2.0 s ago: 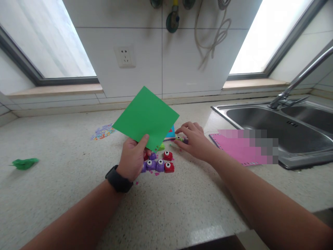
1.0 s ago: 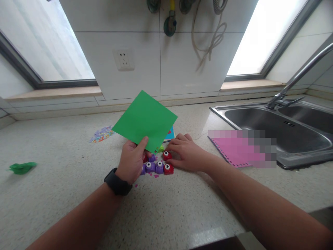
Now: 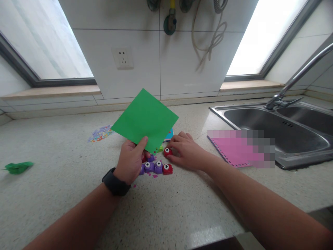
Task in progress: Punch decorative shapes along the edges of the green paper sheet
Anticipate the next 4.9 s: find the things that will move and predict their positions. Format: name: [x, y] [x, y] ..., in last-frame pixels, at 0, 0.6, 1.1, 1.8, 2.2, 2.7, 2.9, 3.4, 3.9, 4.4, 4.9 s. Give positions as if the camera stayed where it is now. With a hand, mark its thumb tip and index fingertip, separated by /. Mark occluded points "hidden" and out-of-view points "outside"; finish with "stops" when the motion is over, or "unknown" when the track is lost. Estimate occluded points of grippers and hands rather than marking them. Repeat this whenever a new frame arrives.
red craft punch: [168, 152] [171, 137] [167, 142] [163, 149] stops
left hand: [150, 136]/[147, 138] [149, 136]/[147, 139] [150, 136]/[147, 138] [153, 138]/[151, 144] stops
right hand: [168, 156]/[167, 151] [169, 144]/[170, 138] [168, 139]/[168, 141] [162, 148]/[163, 152] [161, 148]/[161, 153] stops

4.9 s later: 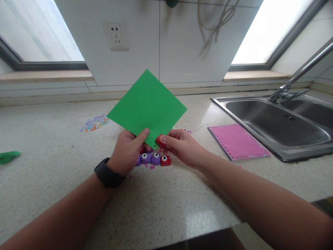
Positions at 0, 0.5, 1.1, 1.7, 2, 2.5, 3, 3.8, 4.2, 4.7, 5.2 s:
green paper sheet: [147, 110] [148, 110] [147, 110] [149, 111] [147, 110] [146, 107] [154, 113] [126, 133] [132, 149] [129, 146] [130, 151]
red craft punch: [160, 140] [161, 141] [161, 141] [162, 143] [162, 140] [175, 132] [176, 140] [174, 142] hidden hidden hidden
left hand: [152, 129]/[149, 135] [152, 129]/[150, 135] [153, 130]/[150, 137] [154, 131]/[151, 137] [154, 131]/[152, 135] [152, 128]/[151, 129] [148, 126]/[152, 121] [113, 148]/[125, 142] [121, 163]/[131, 159] [125, 163]/[127, 168] [125, 169]/[122, 184]
right hand: [157, 137]/[160, 145] [157, 138]/[160, 145] [158, 139]/[160, 146] [158, 143]/[159, 146] [158, 140]/[159, 143] [173, 130]/[174, 135] [172, 141]/[173, 142] [171, 136]/[166, 138] [155, 144]/[157, 145] [154, 131]/[154, 132] [153, 128]/[152, 130]

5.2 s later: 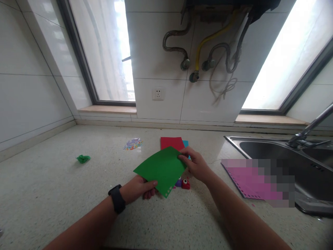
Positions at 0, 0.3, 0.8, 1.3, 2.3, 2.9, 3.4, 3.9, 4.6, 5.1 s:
green paper sheet: [162, 169] [161, 170] [151, 160] [147, 160] [147, 161] [146, 159] [147, 159] [150, 158] stops
purple craft punch: [178, 183] [178, 183] [178, 183] [179, 169] [174, 167] [173, 168] [172, 168] [172, 171] stops
left hand: [159, 182]/[153, 195] [162, 181]/[151, 197] [155, 171]/[148, 191] [154, 172]/[146, 192] [154, 180]/[150, 192] [155, 180]/[149, 191] [155, 181]/[150, 191] [155, 180]/[152, 192] [155, 181]/[149, 194] [155, 179]/[148, 195]
right hand: [179, 156]/[177, 157] [179, 156]/[176, 156] [176, 171]/[181, 172] [177, 172]/[176, 167] [174, 166]/[172, 167] [173, 168]/[171, 168] [172, 168]/[171, 170] [171, 169]/[172, 175] [169, 169]/[174, 177] [169, 169]/[174, 177]

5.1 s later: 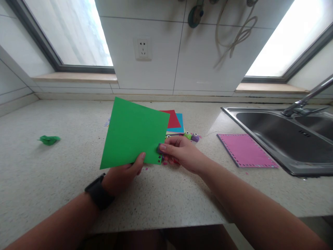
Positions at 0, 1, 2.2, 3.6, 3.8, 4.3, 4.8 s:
green paper sheet: [135, 133] [135, 135] [140, 135] [122, 121] stops
purple craft punch: [161, 149] [161, 150] hidden hidden hidden [173, 151] [173, 151]
left hand: [143, 157]/[135, 174] [143, 161]/[137, 173] [145, 153]/[144, 170] [127, 139]/[128, 147] stops
right hand: [157, 146]/[165, 154] [157, 148]/[167, 155] [168, 145]/[172, 147] [168, 144]/[165, 138] [166, 152]/[164, 142] [173, 141]/[170, 141] [176, 135]/[175, 137]

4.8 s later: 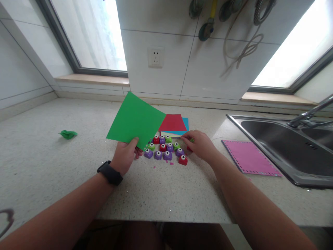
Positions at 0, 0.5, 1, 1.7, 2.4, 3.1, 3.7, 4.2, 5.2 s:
red craft punch: hidden hidden hidden hidden hidden hidden hidden [178, 152] [191, 143]
red craft punch: [183, 160] [183, 160] [182, 158] [180, 149] [181, 151] [180, 147] [173, 156] stops
purple craft punch: [180, 153] [180, 153] [178, 149] [176, 149] [174, 148] [174, 148] [168, 151] stops
purple craft punch: [168, 156] [168, 156] [168, 156] [168, 156] [168, 156] [158, 154] stops
purple craft punch: [162, 140] [162, 140] [162, 140] [162, 140] [162, 140] [162, 140] [156, 140] stops
right hand: [182, 138]/[182, 140] [177, 145]/[176, 140] [173, 157]/[172, 141] [169, 154]/[165, 143] [174, 163]/[172, 141] [169, 158]/[170, 131] [164, 168]/[168, 136] [178, 162]/[173, 150] [198, 137]/[186, 124]

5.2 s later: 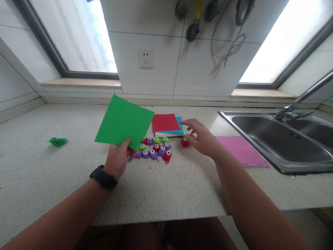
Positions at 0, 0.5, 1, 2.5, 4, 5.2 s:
green paper sheet: [124, 123] [124, 123] [109, 122] [129, 126] [141, 128] [141, 131]
purple craft punch: [150, 141] [150, 141] [150, 141] [164, 134] [166, 141] [161, 148]
purple craft punch: [168, 146] [179, 141] hidden hidden hidden hidden
left hand: [132, 139]/[131, 145] [131, 139]/[130, 145] [125, 137]/[125, 137] [133, 140]/[135, 153] [144, 145]/[143, 161] [147, 149]/[146, 161]
right hand: [191, 135]/[178, 123] [180, 142]/[178, 141] [161, 143]/[155, 137] [166, 134]/[165, 131] [165, 142]/[162, 143] [159, 146]/[162, 152]

